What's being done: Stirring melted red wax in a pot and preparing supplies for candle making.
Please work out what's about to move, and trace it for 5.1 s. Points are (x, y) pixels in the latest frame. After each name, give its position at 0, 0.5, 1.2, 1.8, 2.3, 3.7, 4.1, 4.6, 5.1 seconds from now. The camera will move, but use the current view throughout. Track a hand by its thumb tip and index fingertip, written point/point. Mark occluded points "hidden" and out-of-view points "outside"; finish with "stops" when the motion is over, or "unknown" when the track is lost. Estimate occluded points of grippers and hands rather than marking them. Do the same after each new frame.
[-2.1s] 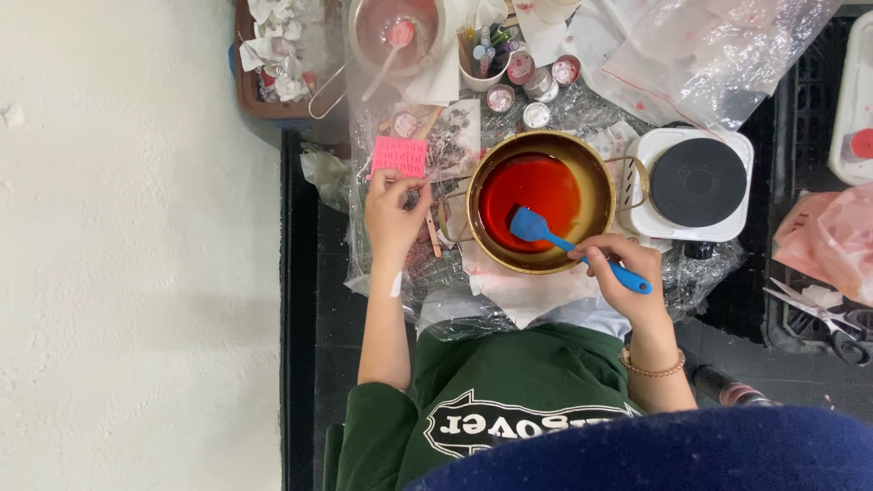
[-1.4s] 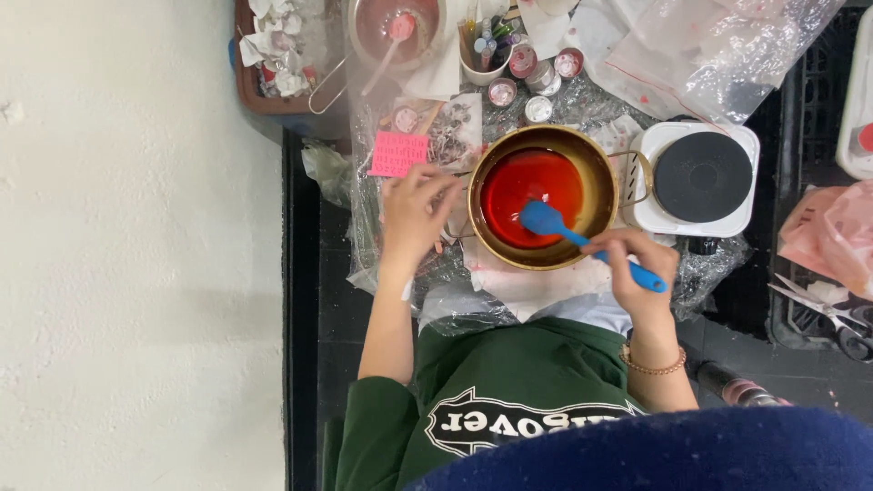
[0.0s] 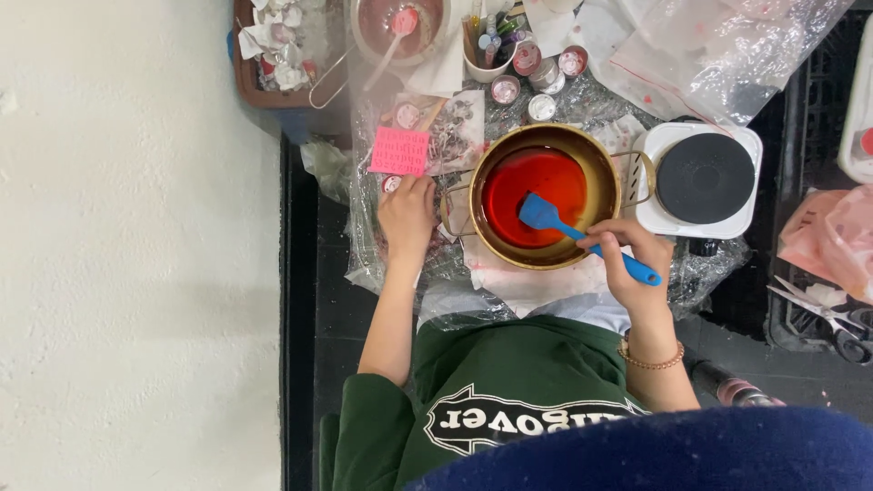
left hand: (431, 183)/(427, 183) (436, 193)/(433, 191) (494, 191)/(487, 186) (428, 203)/(425, 199) (427, 190)/(421, 187) (429, 200)/(427, 192) (428, 201)/(428, 195) (431, 192)/(428, 187) (460, 176)/(463, 167)

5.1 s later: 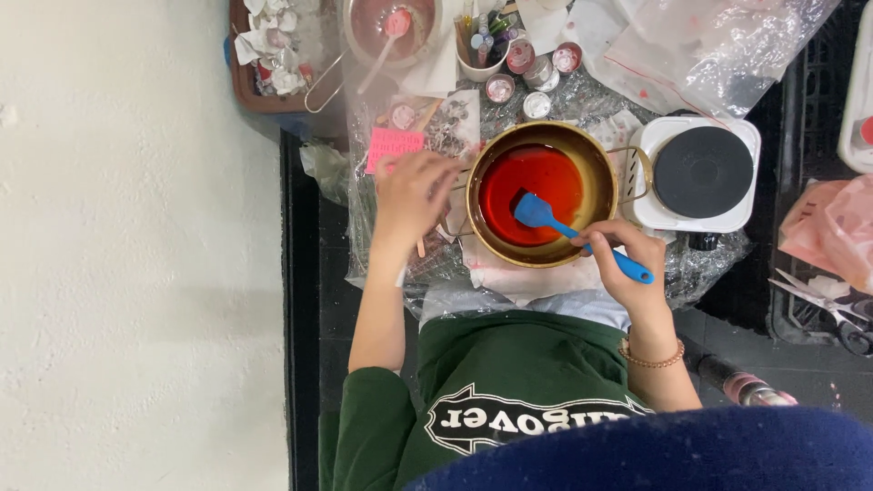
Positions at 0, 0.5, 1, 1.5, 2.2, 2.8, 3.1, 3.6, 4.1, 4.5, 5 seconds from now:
thin metal spatula: hidden hidden hidden hidden hidden hidden hidden hidden (394, 165) (474, 180) (539, 228)
left hand: (457, 174)/(460, 165) (437, 202)/(436, 180) (447, 205)/(437, 192) (447, 199)/(445, 192) (466, 172)/(460, 164) (432, 198)/(433, 183) (434, 207)/(435, 196) (416, 194)/(418, 184) (378, 162)/(376, 157) (435, 181)/(439, 174) (492, 208)/(498, 202)
right hand: (591, 232)/(587, 232) (590, 234)/(584, 233) (590, 234)/(584, 233) (589, 234)/(583, 234) (588, 235)/(582, 235) (587, 236)/(580, 236) (586, 238)/(579, 238) (588, 236)/(580, 236) (609, 263)/(614, 239) (585, 247)/(598, 228) (556, 251)/(555, 236)

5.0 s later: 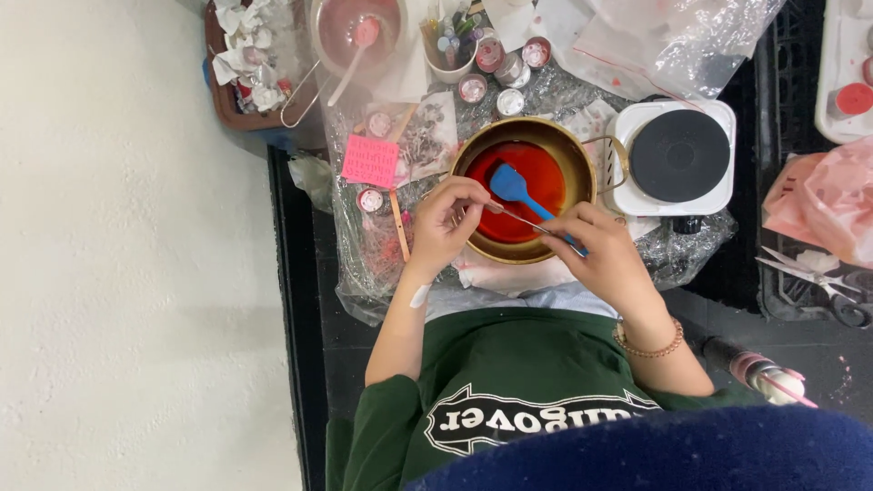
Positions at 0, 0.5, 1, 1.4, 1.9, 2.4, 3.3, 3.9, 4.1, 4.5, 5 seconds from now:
thin metal spatula: (525, 221) (537, 212) (536, 220) (535, 228) (576, 207) (570, 206) (569, 217) (570, 213) (569, 211) (580, 208) (552, 219)
small thin wax-coated pick: hidden hidden hidden hidden (400, 184) (527, 210) (524, 201) (529, 205) (506, 196) stops
left hand: (478, 204)/(483, 198) (414, 189)/(405, 175) (410, 191)/(406, 184) (413, 195)/(402, 185) (400, 201)/(398, 187) (512, 226)/(514, 215) (511, 217)/(510, 211) (512, 218)/(513, 214) (495, 215)/(496, 210) stops
right hand: (544, 243)/(542, 228) (552, 225)/(546, 209) (544, 232)/(545, 226) (546, 234)/(548, 225) (597, 208)/(597, 206) (596, 216)/(601, 216) (593, 223)/(599, 229) (593, 220)/(599, 225) (593, 219)/(597, 223) (606, 219)/(611, 217) (575, 227)/(585, 226)

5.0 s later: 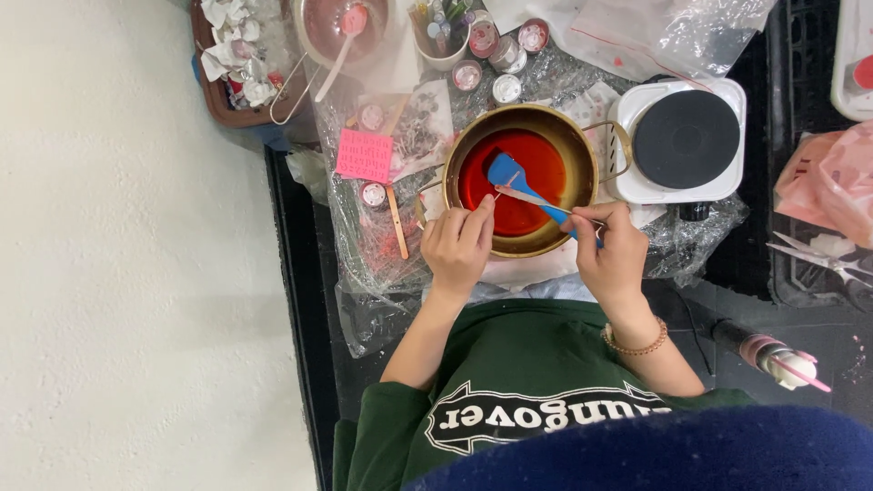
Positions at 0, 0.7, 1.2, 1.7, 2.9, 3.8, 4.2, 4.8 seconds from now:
thin metal spatula: (551, 206) (570, 200) (558, 191) (556, 194) (544, 201) (538, 204) (538, 204) (531, 213)
small thin wax-coated pick: (503, 188) (500, 187) (500, 190) (505, 187) (532, 200) (530, 197) (529, 187) (504, 172)
left hand: (489, 203)/(488, 200) (487, 208)/(483, 201) (488, 210)/(484, 206) (495, 200)/(489, 204) (520, 206)/(518, 202) (522, 203)/(513, 206) (518, 194)/(511, 200) (497, 182)/(493, 188)
right hand: (575, 214)/(585, 212) (585, 209)/(594, 210) (584, 206)/(570, 189) (584, 212)/(569, 197) (546, 215)/(532, 210) (542, 218)/(530, 221) (544, 218)/(532, 222) (538, 226)/(528, 234)

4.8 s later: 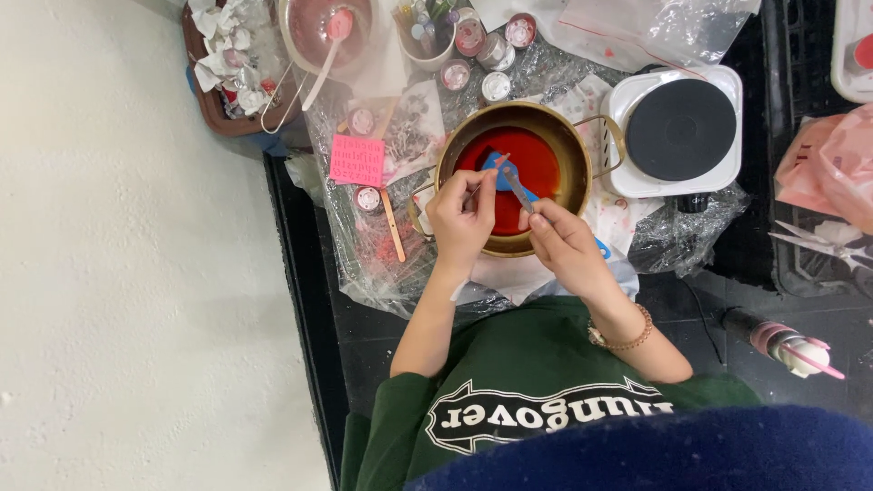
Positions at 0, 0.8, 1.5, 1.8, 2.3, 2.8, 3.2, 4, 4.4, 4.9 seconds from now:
thin metal spatula: (527, 205) (534, 183) (542, 191) (543, 202) (550, 197) (549, 198) (547, 194) (545, 188) (557, 191) (535, 208)
small thin wax-coated pick: (496, 165) (494, 186) (511, 189) (501, 184) (524, 195) (524, 190) (519, 181) (514, 157) (490, 157) (501, 177)
left hand: (490, 175)/(486, 182) (486, 195)/(484, 195) (503, 196)/(496, 193) (489, 191)/(489, 188) (511, 200)/(511, 196) (512, 194)/(513, 192) (504, 186)/(507, 186) (497, 168)/(501, 161) (483, 174)/(480, 171) (490, 194)/(498, 194)
right hand: (534, 218)/(524, 226) (549, 205)/(537, 181) (546, 204)/(542, 184) (554, 211)/(545, 191) (557, 210)/(552, 191) (556, 211)/(547, 191) (553, 207)/(545, 189) (552, 201)/(541, 188) (568, 205)/(563, 185) (551, 220)/(538, 198)

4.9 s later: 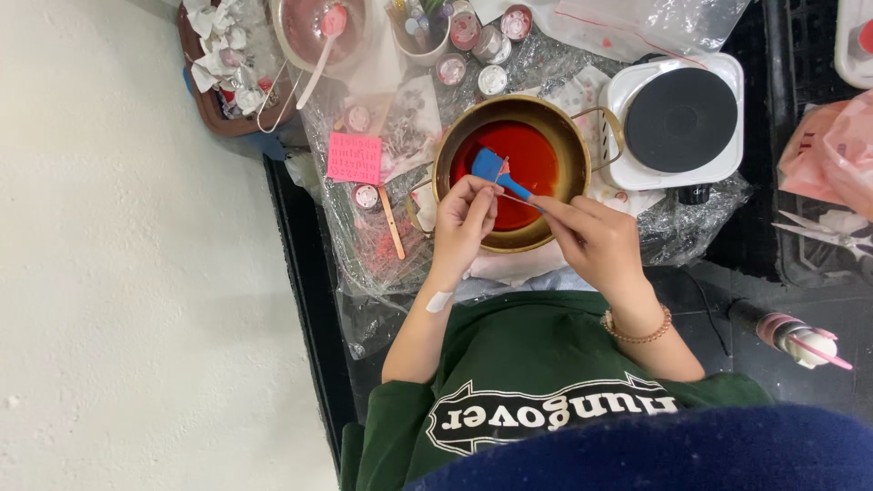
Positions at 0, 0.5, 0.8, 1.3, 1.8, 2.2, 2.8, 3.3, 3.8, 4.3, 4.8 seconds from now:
thin metal spatula: (533, 205) (545, 183) (543, 193) (539, 184) (537, 188) (525, 196) (539, 182) (538, 191) (540, 180) (565, 166) (548, 185)
left hand: (488, 191)/(496, 191) (490, 199)/(494, 205) (490, 193)/(491, 199) (495, 201)/(494, 205) (484, 191)/(481, 185) (487, 193)/(482, 192) (478, 195)/(473, 191) (498, 190)/(493, 195) (478, 184)/(476, 180) (489, 188)/(485, 192) (485, 190)/(480, 187)
right hand: (550, 217)/(536, 194) (565, 196)/(547, 172) (558, 200)/(539, 177) (556, 197)/(536, 171) (548, 199)/(537, 177) (550, 209)/(526, 181) (549, 195)/(542, 170) (547, 198)/(538, 175) (551, 195)/(545, 172) (573, 178)/(574, 164) (553, 192)/(552, 181)

